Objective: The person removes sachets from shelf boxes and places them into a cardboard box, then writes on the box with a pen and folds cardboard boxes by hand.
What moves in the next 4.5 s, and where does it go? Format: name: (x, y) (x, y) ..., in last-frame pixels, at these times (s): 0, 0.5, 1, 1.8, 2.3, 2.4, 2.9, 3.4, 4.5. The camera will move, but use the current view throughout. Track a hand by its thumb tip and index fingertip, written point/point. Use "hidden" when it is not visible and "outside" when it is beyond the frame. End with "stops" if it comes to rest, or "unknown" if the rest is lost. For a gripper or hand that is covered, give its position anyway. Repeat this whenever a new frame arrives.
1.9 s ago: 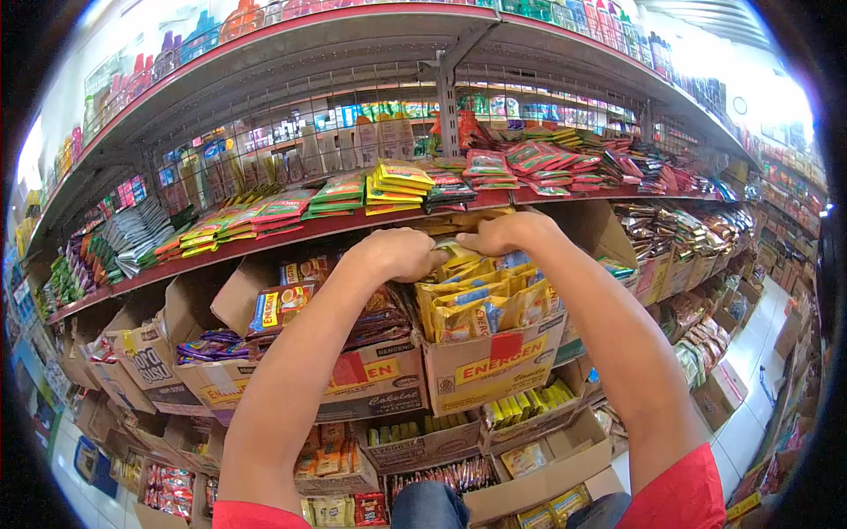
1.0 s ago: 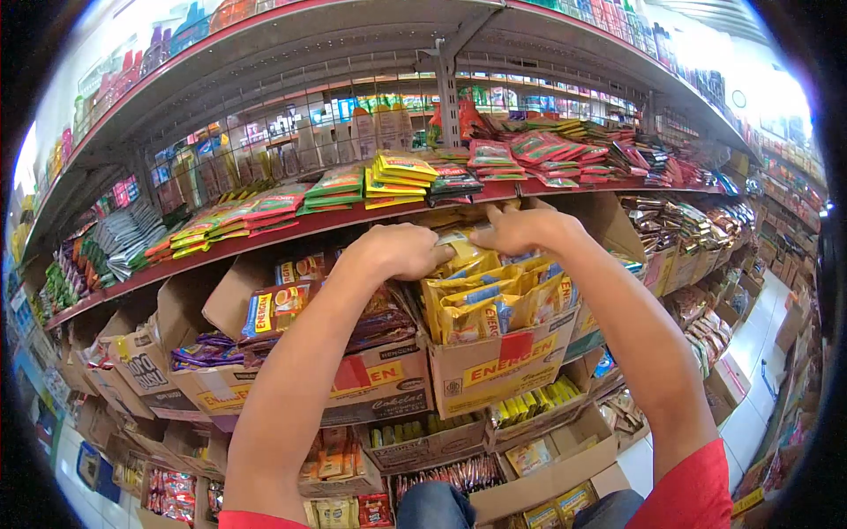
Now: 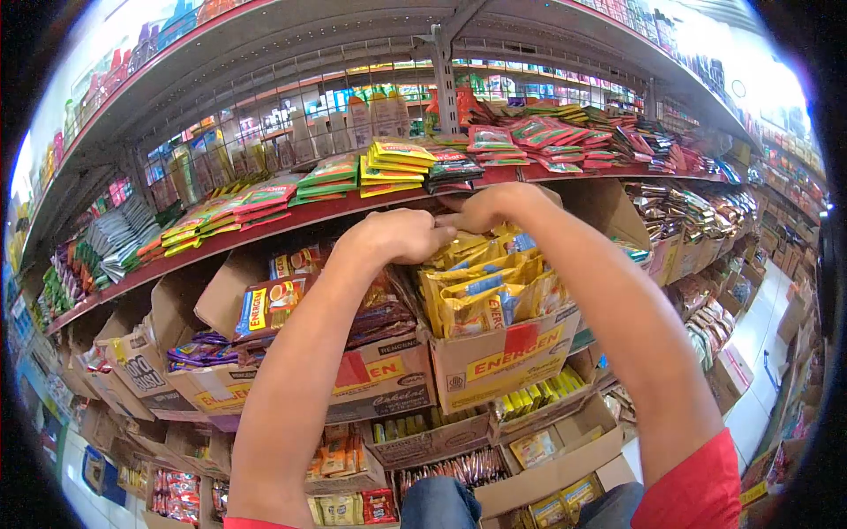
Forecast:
yellow Energen sachet bundle: (466, 243) (455, 241) (490, 251) (490, 259) (490, 263) (490, 263) (490, 263) (490, 263) hidden
yellow Energen sachet bundle: hidden hidden hidden (539, 517) (514, 522) (528, 511) (590, 330) (528, 434) (491, 223)
left hand: (452, 234)/(426, 239) (434, 260)/(428, 242) (440, 247)/(448, 228) (448, 232)/(443, 226) (449, 235)/(439, 219) (448, 234)/(439, 217) (542, 381)/(509, 282) (550, 449)/(540, 376) (458, 225)/(408, 199)
right hand: (433, 226)/(455, 204) (463, 225)/(475, 214) (518, 218)/(518, 203) outside/(533, 520) outside/(518, 516) (534, 517)/(530, 500) (629, 319)/(608, 282) (526, 462)/(523, 374) (522, 180)/(536, 195)

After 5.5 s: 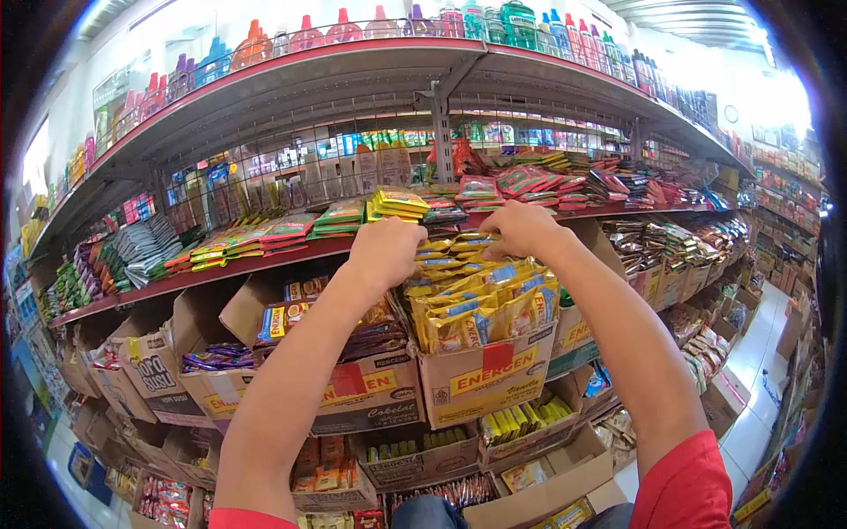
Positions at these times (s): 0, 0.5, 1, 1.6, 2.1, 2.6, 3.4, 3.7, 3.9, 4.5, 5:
left hand: (415, 272)/(413, 248) (411, 268)/(417, 246) (414, 262)/(413, 257) (425, 255)/(421, 256) (419, 267)/(420, 263) (413, 272)/(419, 272) (416, 270)/(419, 264) (435, 270)/(428, 270) (438, 270)/(432, 269) (408, 256)/(410, 260) (396, 248)/(397, 252)
right hand: (491, 262)/(481, 235) (501, 265)/(478, 235) (486, 256)/(473, 234) (484, 238)/(470, 230) (492, 253)/(484, 241) (442, 255)/(464, 256) (463, 255)/(476, 249) (451, 256)/(474, 256) (474, 257)/(482, 257) (552, 521)/outside outside/(564, 528)

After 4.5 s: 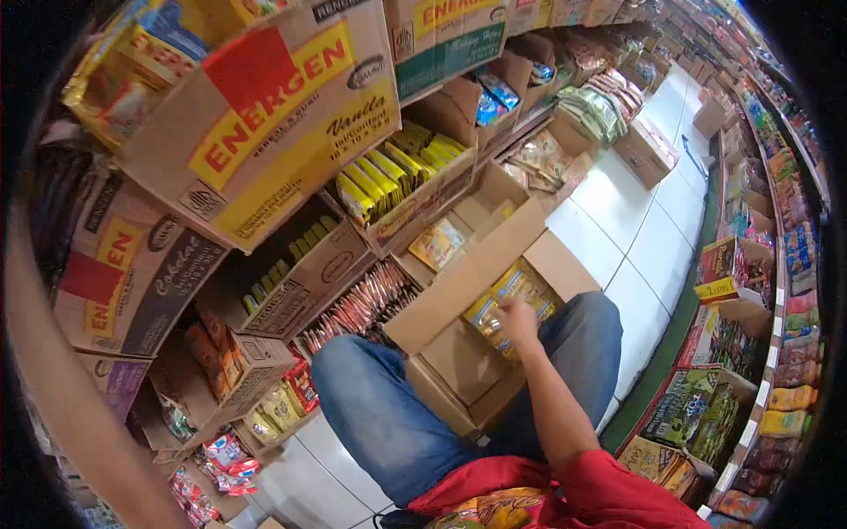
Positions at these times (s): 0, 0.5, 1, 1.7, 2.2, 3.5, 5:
yellow Energen sachet bundle: (492, 321) (490, 315) (475, 332) (470, 330) (454, 356) (465, 348) (450, 363)
right hand: (495, 302)/(509, 308) (485, 335)/(510, 301) (478, 338)/(496, 316) (482, 326)/(479, 306) (469, 357)/(455, 331) (498, 306)/(483, 309) (496, 336)/(471, 345)

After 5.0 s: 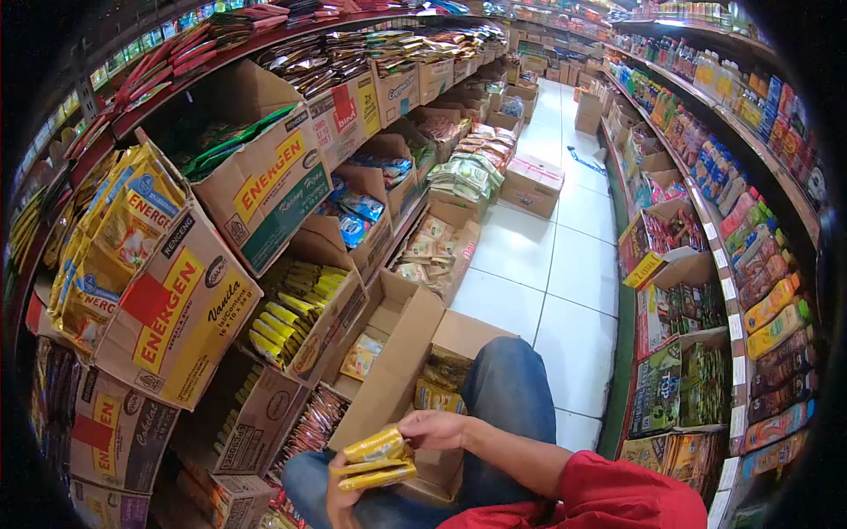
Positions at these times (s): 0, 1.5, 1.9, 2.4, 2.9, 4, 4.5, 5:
yellow Energen sachet bundle: (376, 459) (381, 449) (390, 462) (381, 453) (386, 453) (394, 447) (369, 443) (240, 387)
left hand: (380, 472)/(365, 450) (391, 464)/(370, 433) (398, 478)/(385, 440) (373, 464)/(364, 436) (376, 463)/(369, 436) (391, 454)/(381, 431) (359, 441)/(358, 431) (286, 468)/(209, 437)
right hand: (402, 426)/(387, 439) (396, 412)/(396, 407) (393, 422)/(395, 432) (393, 416)/(382, 403) (403, 414)/(391, 402) (403, 411)/(391, 399) (379, 459)/(379, 421) (268, 378)/(264, 343)

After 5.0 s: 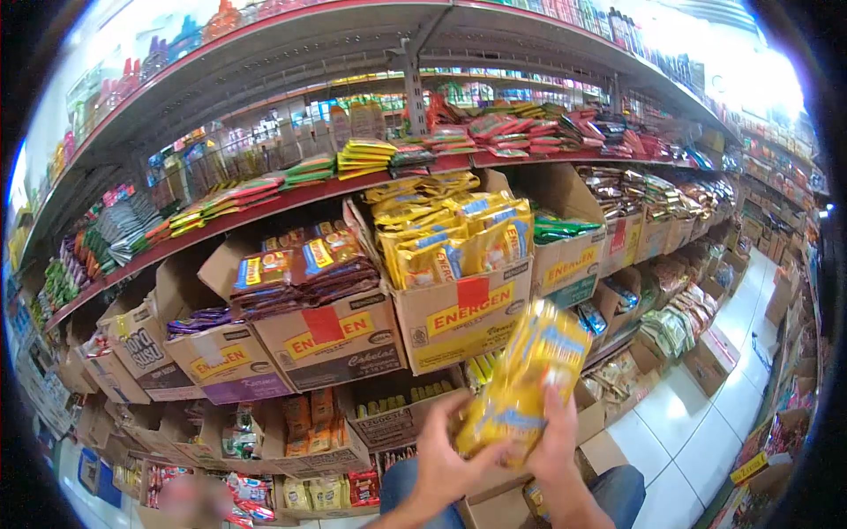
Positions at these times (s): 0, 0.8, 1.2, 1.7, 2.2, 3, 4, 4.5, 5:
yellow Energen sachet bundle: (525, 381) (441, 184) (433, 192) (433, 193) (450, 194) hidden hidden hidden hidden
yellow Energen sachet bundle: (548, 489) (548, 489) (548, 489) (548, 489) (548, 489) (552, 484) (539, 498) stops
left hand: (507, 443)/(464, 397) (419, 206)/(410, 185) (416, 218)/(415, 197) (408, 216)/(414, 204) (466, 263)/(450, 221) (419, 242)/(405, 220) (371, 233)/(399, 212) (369, 235)/(392, 213) (447, 246)/(443, 227)
right hand: (551, 385)/(544, 367) (492, 164)/(492, 150) (452, 203)/(448, 185) (456, 204)/(446, 190) (549, 420)/(552, 412) (539, 493)/(548, 478) (548, 494)/(567, 474) (536, 499)/(557, 473) (537, 499)/(568, 475)

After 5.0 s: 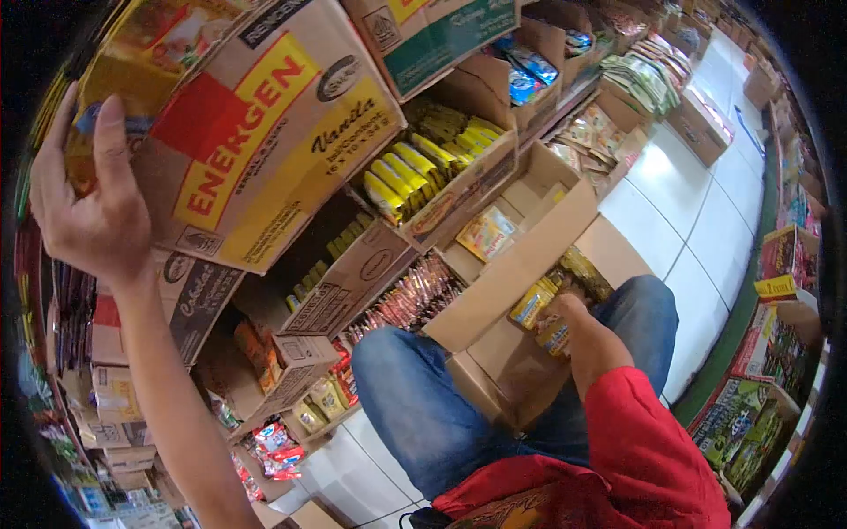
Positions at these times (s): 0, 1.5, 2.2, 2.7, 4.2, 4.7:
yellow Energen sachet bundle: (544, 315) (531, 331) (524, 343) (497, 374) (464, 392) (464, 371)
left hand: (107, 102)/(85, 90) (113, 102)/(84, 89) (96, 108)/(60, 106) (280, 357)/(253, 341) (436, 378)/(464, 361) (426, 374)/(447, 357)
right hand: (542, 319)/(569, 276) (530, 334)/(548, 299) (526, 335)/(543, 304) (503, 370)/(528, 330) (511, 377)/(517, 320) (556, 338)/(559, 306)

